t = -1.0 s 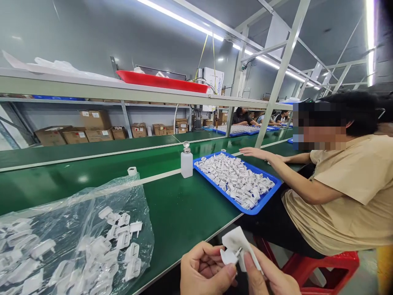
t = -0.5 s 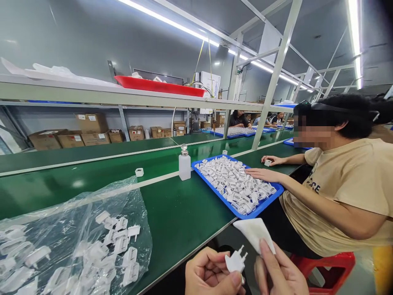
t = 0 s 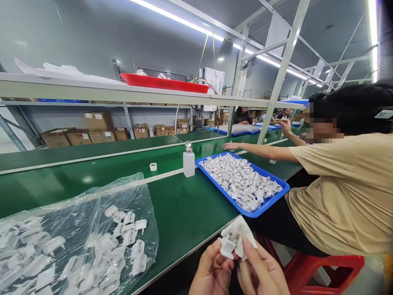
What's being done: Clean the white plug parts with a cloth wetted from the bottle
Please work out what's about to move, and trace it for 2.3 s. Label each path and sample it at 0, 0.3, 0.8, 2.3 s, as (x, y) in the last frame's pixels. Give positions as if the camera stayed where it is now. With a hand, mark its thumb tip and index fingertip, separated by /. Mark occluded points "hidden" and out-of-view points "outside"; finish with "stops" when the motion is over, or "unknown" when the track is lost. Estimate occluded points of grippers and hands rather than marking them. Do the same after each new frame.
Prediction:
white cleaning cloth: (242, 234) (237, 231) (248, 229) (213, 221)
white two-pin plug part: (228, 247) (231, 240) (223, 235) (196, 229)
left hand: (225, 239)/(228, 241) (236, 245)/(226, 237) (224, 244)/(220, 232) (198, 232)/(197, 231)
right hand: (241, 237)/(229, 243) (236, 238)/(229, 237) (245, 240)/(244, 232) (218, 219)/(212, 231)

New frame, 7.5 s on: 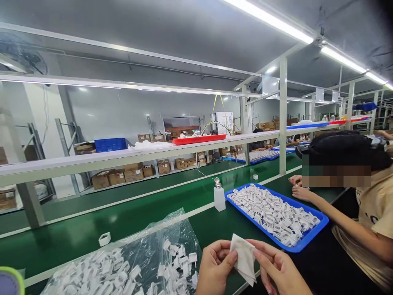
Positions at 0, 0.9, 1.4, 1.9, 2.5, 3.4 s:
white cleaning cloth: (243, 257) (261, 249) (257, 241) (253, 245) (252, 251) (248, 243)
left hand: (239, 251)/(239, 249) (260, 240)/(255, 238) (256, 235)/(250, 233) (253, 231)/(247, 234) (252, 235)/(246, 234) (230, 231)/(230, 235)
right hand: (250, 246)/(241, 246) (263, 246)/(258, 238) (266, 245)/(261, 243) (258, 237)/(258, 230) (260, 239)/(254, 237) (245, 232)/(239, 234)

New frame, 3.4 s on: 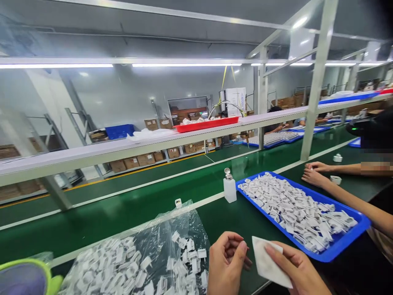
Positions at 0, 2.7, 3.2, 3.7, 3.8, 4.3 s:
white cleaning cloth: (269, 261) hidden (277, 254) (284, 254) (294, 245) (288, 237)

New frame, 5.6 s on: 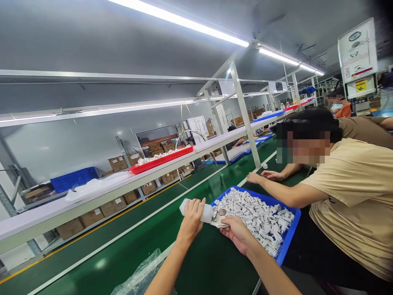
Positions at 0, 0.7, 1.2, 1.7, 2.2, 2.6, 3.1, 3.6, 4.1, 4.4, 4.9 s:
white cleaning cloth: (220, 222) (222, 219) (221, 218) (231, 240) (228, 255) (225, 264) (225, 266) (225, 263) (228, 261) (224, 292) outside
plastic bottle with metal cap: (199, 211) (200, 210) (206, 218) (189, 223) (191, 226) stops
left hand: (197, 219)/(205, 199) (198, 219)/(206, 200) (211, 222)/(204, 212) (192, 218)/(187, 217) (177, 257)/(174, 252) outside/(153, 292) outside outside/(192, 284) outside/(217, 282) outside outside
right hand: (220, 211)/(218, 212) (220, 210)/(218, 212) (221, 209)/(219, 211) (231, 237)/(228, 237) (225, 251)/(226, 249) (223, 260)/(224, 257) (223, 264)/(223, 261) (223, 261)/(223, 258) (227, 255)/(224, 262) outside/(216, 289) outside

